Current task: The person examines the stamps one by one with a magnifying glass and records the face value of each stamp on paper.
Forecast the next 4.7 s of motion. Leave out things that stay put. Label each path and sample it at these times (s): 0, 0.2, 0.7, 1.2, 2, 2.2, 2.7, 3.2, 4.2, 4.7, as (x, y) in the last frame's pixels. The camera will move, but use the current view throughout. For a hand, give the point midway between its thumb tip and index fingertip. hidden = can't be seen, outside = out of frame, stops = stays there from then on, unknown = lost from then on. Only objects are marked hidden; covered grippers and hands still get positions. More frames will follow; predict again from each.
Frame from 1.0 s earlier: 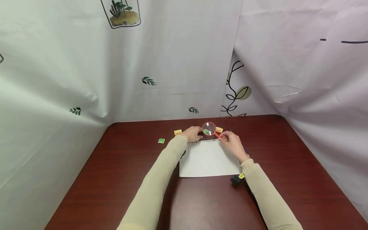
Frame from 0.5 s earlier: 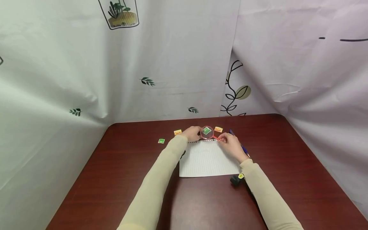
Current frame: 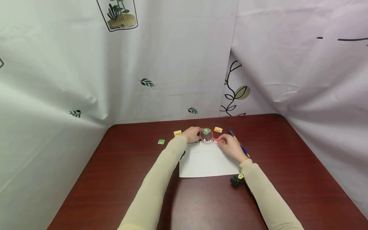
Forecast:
red magnifying glass: (210, 136) (210, 136) (210, 135) (216, 129) (239, 120) (247, 122) (257, 133) (256, 139) stops

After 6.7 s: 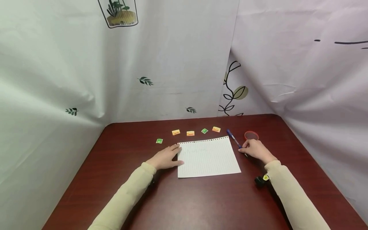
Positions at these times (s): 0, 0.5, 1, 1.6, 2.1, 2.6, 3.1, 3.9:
blue ballpoint pen: (237, 143) (237, 143) (237, 141) (235, 136) (237, 130) (239, 132) (231, 136) (225, 140)
right hand: (241, 152) (241, 153) (241, 151) (236, 145) (230, 140) (227, 138) (219, 141) (214, 145)

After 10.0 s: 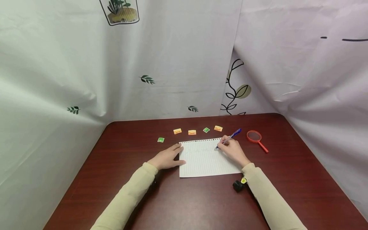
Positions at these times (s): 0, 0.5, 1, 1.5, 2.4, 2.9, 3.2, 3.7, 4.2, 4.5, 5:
blue ballpoint pen: (228, 139) (232, 136) (236, 131) (237, 133) (243, 136) (240, 143) stops
right hand: (218, 146) (221, 142) (226, 139) (229, 140) (242, 144) (243, 149) stops

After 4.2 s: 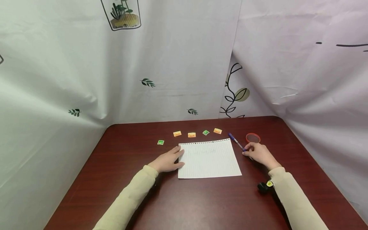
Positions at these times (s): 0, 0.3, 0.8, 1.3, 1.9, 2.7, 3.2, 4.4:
red magnifying glass: (255, 141) (255, 141) (255, 141) (255, 141) (255, 141) (255, 141) (256, 141) (233, 130)
left hand: (181, 158) (181, 158) (180, 156) (183, 153) (204, 138) (213, 135) stops
right hand: (243, 153) (243, 153) (243, 153) (251, 146) (260, 146) (260, 150) (260, 151) (237, 138)

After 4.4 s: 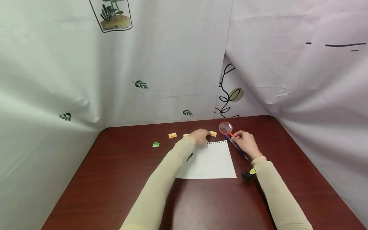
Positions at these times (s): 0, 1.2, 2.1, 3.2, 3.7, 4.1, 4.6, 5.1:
red magnifying glass: (228, 130) (219, 135) (228, 131) (251, 135) (256, 140) stops
left hand: (207, 139) (207, 139) (206, 138) (207, 138) (207, 138) (206, 138) (206, 132) (183, 134)
right hand: (233, 138) (224, 142) (233, 138) (256, 144) (261, 149) (261, 151) (259, 147) (255, 149)

